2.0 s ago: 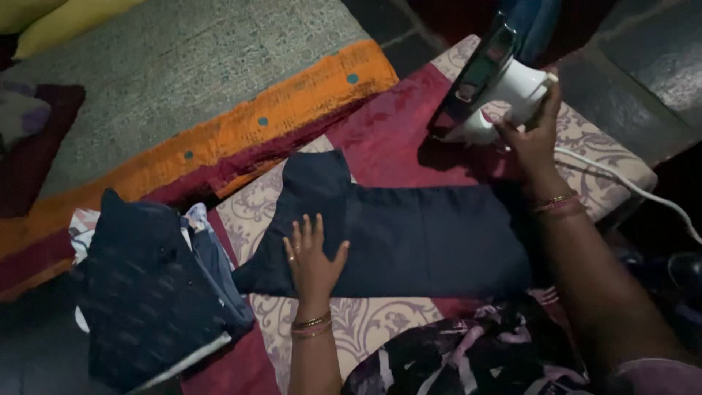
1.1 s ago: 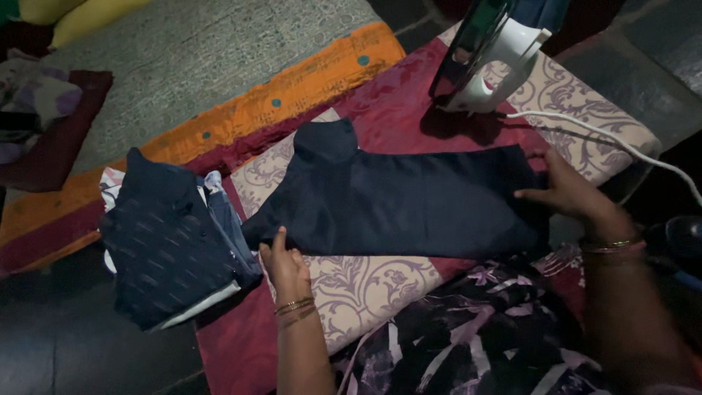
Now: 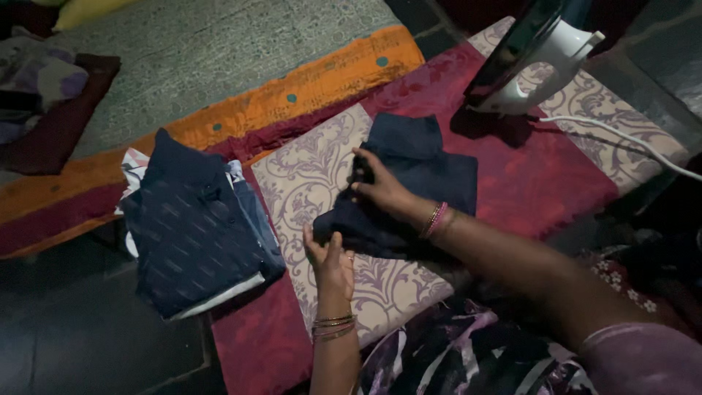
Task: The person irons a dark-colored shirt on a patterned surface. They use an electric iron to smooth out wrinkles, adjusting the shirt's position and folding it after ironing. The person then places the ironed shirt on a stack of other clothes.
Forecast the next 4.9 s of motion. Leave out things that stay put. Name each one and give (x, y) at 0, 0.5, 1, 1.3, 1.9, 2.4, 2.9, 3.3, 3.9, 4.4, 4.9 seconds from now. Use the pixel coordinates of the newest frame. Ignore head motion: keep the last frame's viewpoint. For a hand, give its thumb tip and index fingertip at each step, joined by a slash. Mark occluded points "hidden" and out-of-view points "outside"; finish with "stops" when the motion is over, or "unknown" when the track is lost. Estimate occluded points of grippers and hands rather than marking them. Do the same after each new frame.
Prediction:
white electric iron: (529, 64) (529, 64) (529, 64) (529, 64) (529, 64) (529, 64) (529, 64) (529, 64) (542, 76) (444, 221) (407, 238)
plain dark navy shirt: (408, 189) (406, 191) (417, 190) (427, 186) (415, 194) (415, 191) (423, 188) (422, 197) (425, 201) (410, 186) (407, 187)
left hand: (341, 235)/(307, 221) (369, 225)/(315, 216) (348, 226)/(328, 215) (421, 247)/(430, 217) (493, 255)/(497, 252) (494, 257)/(497, 255) (437, 233)/(433, 205) (412, 233)/(388, 205) (349, 234)/(333, 226) (352, 235)/(333, 226) (352, 240)/(334, 229)
right hand: (351, 189)/(351, 152) (459, 254)/(464, 221) (467, 265)/(453, 241) (471, 259)/(452, 239) (489, 163)/(485, 142) (469, 164)/(467, 144) (451, 228)/(446, 201) (471, 211)/(482, 169) (557, 71)/(571, 70) (456, 221)/(461, 178) (412, 245)/(394, 203)

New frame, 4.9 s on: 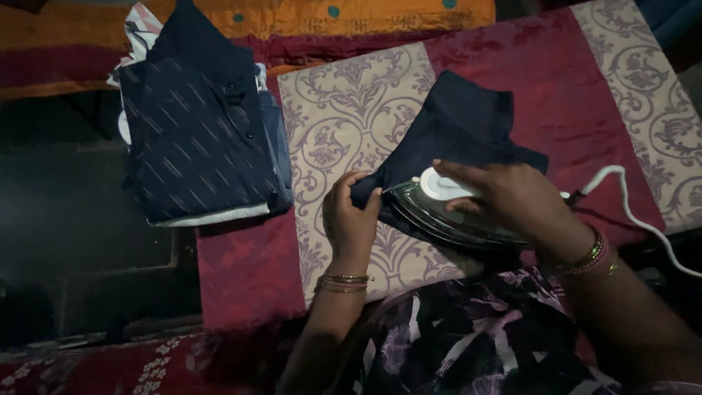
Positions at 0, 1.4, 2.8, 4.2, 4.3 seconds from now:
white electric iron: (461, 205) (508, 179) (495, 159) (652, 110) (644, 117)
plain dark navy shirt: (455, 148) (431, 153) (430, 162) (462, 180) (462, 180)
left hand: (376, 190)/(360, 174) (470, 254)/(467, 238) (468, 253)/(466, 240) (487, 279)/(509, 239) (490, 282)/(516, 239)
right hand: (448, 213)/(439, 162) (481, 177)/(483, 130) (486, 148)/(496, 102) (689, 124)/outside (682, 131)/outside

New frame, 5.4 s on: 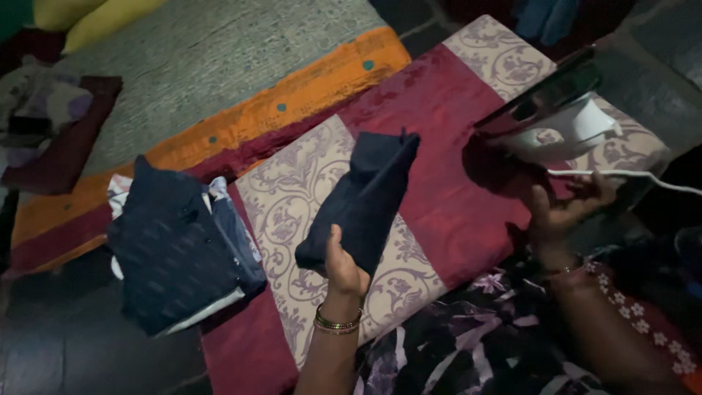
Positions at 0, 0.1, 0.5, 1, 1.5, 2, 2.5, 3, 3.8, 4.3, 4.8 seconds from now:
plain dark navy shirt: (360, 206) (361, 213) (385, 267) (100, 187) (177, 250) (180, 239) (185, 250) (195, 257) (191, 246) hidden hidden
left hand: (335, 227)/(359, 210) (337, 235)/(358, 222) (284, 252)/(302, 234) (28, 276)/(22, 265) (119, 334)/(126, 320) (143, 247)/(88, 223) (129, 236)/(113, 227) (134, 260)/(105, 218) (184, 228)/(152, 217) (569, 313)/(595, 290) (638, 389)/(660, 378)
right hand: (535, 190)/(594, 173) (522, 195)/(581, 178) (415, 223)/(416, 207) (169, 225)/(171, 222) (260, 285)/(232, 279) (266, 274)/(230, 274) (260, 284)/(236, 284) (267, 289)/(249, 284) (293, 292)/(261, 290) (699, 367)/(700, 346) outside

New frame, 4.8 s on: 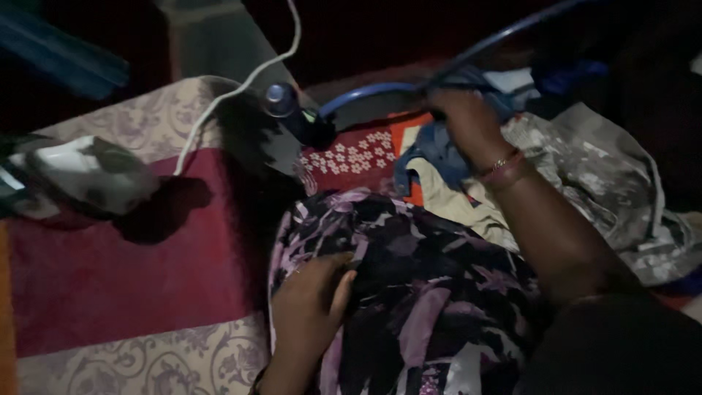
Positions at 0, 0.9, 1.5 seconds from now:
blue garment with printed patch: (444, 140) (358, 163) (358, 163)
cream garment: (455, 200) (447, 170) (453, 127)
left hand: (351, 275)/(347, 256) (355, 266)/(350, 247) (365, 266)/(350, 235)
right hand: (441, 110)/(428, 104) (443, 222)/(433, 194) (489, 138)/(458, 125)

